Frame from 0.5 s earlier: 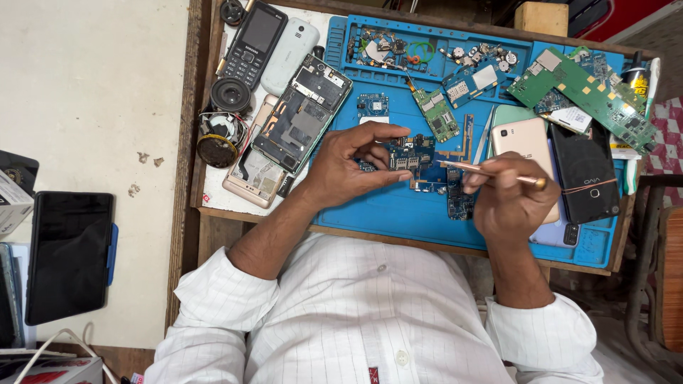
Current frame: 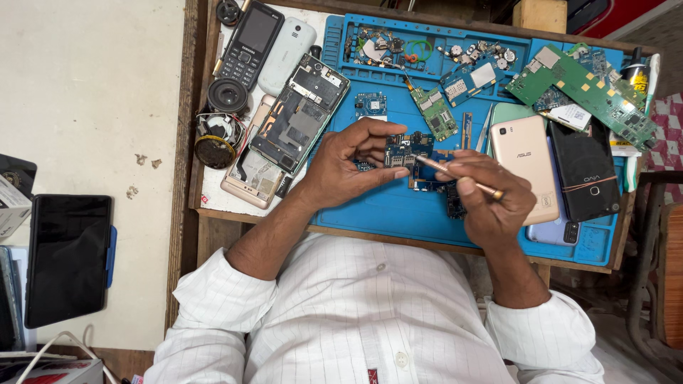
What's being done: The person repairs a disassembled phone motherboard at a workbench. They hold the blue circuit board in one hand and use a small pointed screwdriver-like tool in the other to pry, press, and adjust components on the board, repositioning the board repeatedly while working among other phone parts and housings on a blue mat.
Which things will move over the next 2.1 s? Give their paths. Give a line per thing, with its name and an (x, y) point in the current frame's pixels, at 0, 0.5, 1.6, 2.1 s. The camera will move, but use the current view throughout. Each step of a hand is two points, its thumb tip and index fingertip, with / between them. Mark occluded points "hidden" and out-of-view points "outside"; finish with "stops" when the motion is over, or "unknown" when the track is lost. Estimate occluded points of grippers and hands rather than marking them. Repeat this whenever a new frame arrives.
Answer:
rose gold precision screwdriver: (458, 175) (447, 175) (470, 164) (433, 182)
left hand: (402, 176)/(402, 129) (400, 176)/(397, 133) (398, 176)/(389, 137) (397, 175)/(387, 135)
right hand: (461, 175)/(454, 165) (454, 177)/(449, 167) (468, 167)/(460, 157) (432, 189)/(431, 177)

